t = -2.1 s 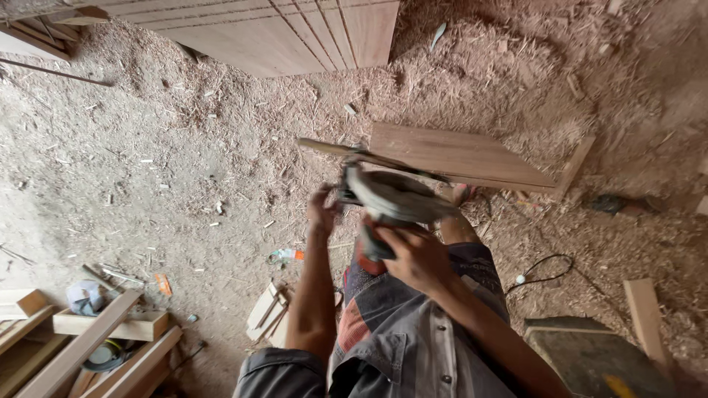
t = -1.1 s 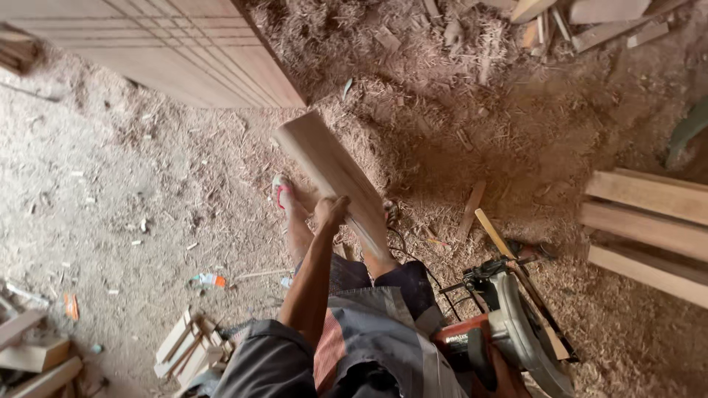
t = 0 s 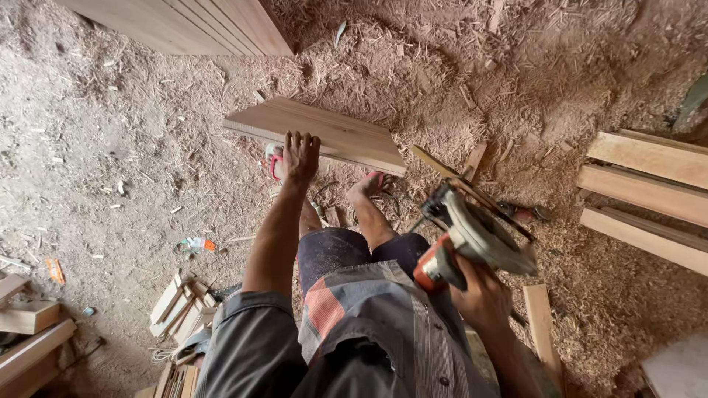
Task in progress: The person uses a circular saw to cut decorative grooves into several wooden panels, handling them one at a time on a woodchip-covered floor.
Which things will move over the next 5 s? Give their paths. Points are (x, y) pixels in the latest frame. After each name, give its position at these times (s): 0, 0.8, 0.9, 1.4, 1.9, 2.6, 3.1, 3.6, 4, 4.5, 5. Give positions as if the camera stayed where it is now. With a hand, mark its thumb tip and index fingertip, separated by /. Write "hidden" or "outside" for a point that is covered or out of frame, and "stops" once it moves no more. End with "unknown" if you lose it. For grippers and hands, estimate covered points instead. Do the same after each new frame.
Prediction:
circular saw with guide fence: (473, 235) (423, 200) (422, 199) (407, 194) (388, 188) (358, 177) (338, 172) (314, 161) (298, 154) (281, 146) (262, 137)
left hand: (311, 151)/(313, 140) (381, 193)/(364, 168) (379, 193)/(364, 168) (363, 189)/(358, 166) (345, 183)/(342, 160) (314, 175)/(311, 153) (297, 170)/(296, 147) (277, 162)/(266, 138) (258, 156)/(241, 127) (243, 148)/(221, 120) (222, 137)/(218, 112)
right hand: (453, 274)/(459, 255) (418, 241)/(416, 226) (418, 242)/(416, 226) (402, 239)/(401, 221) (381, 233)/(381, 215) (343, 223)/(347, 205) (327, 219)/(327, 202) (298, 208)/(301, 194) (282, 201)/(280, 185) (264, 194)/(261, 174) (245, 187)/(241, 167)

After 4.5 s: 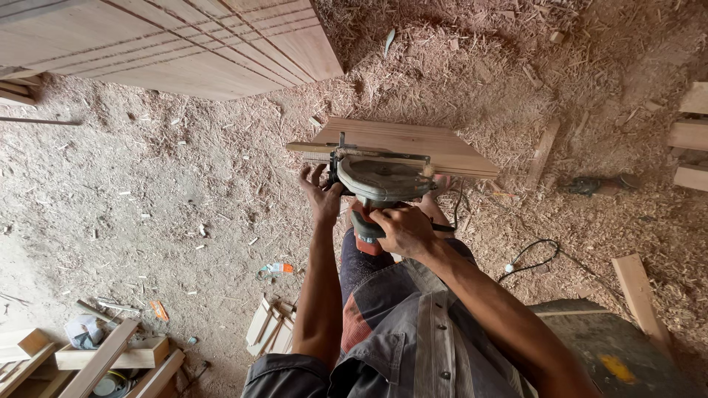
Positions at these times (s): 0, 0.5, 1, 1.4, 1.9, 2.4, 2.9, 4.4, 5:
circular saw with guide fence: (379, 181) (360, 177) (345, 178) (337, 177) (329, 177) (318, 178) (285, 187) (706, 216) (589, 156)
small trapezoid grooved wooden panel: (400, 144) (400, 144) (400, 144) (400, 144) (400, 144) (400, 144) (400, 144) (420, 118) (425, 110)
left hand: (338, 188)/(310, 164) (318, 182)/(307, 157) (314, 179)/(300, 161) (312, 178)/(296, 164) (305, 179)/(286, 165) (294, 180)/(278, 166) (257, 193)/(252, 175) (449, 134)/(449, 120) (462, 148)/(441, 143)
right hand: (379, 235)/(373, 216) (359, 231)/(352, 213) (344, 231)/(336, 214) (340, 229)/(328, 211) (332, 227)/(318, 211) (319, 228)/(308, 212) (280, 230)/(269, 215) (677, 266)/(692, 243) (585, 204)/(577, 183)

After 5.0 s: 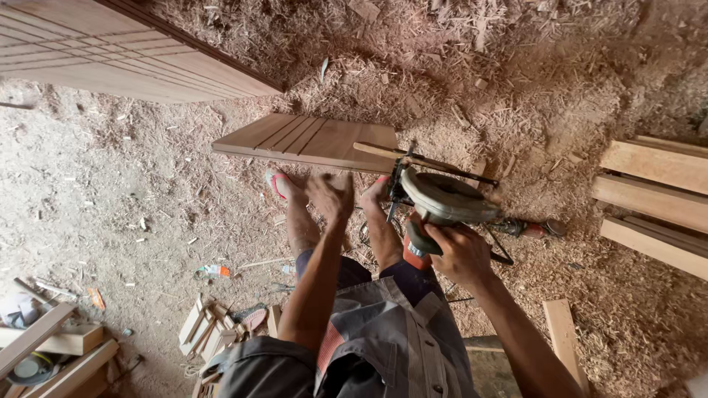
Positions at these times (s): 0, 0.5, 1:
circular saw with guide fence: (442, 202) (420, 196) (412, 194)
left hand: (350, 178)/(332, 172) (379, 193)/(365, 172) (370, 194)/(361, 172)
right hand: (436, 247)/(428, 226) (424, 247)/(415, 224) (410, 240)/(407, 223)

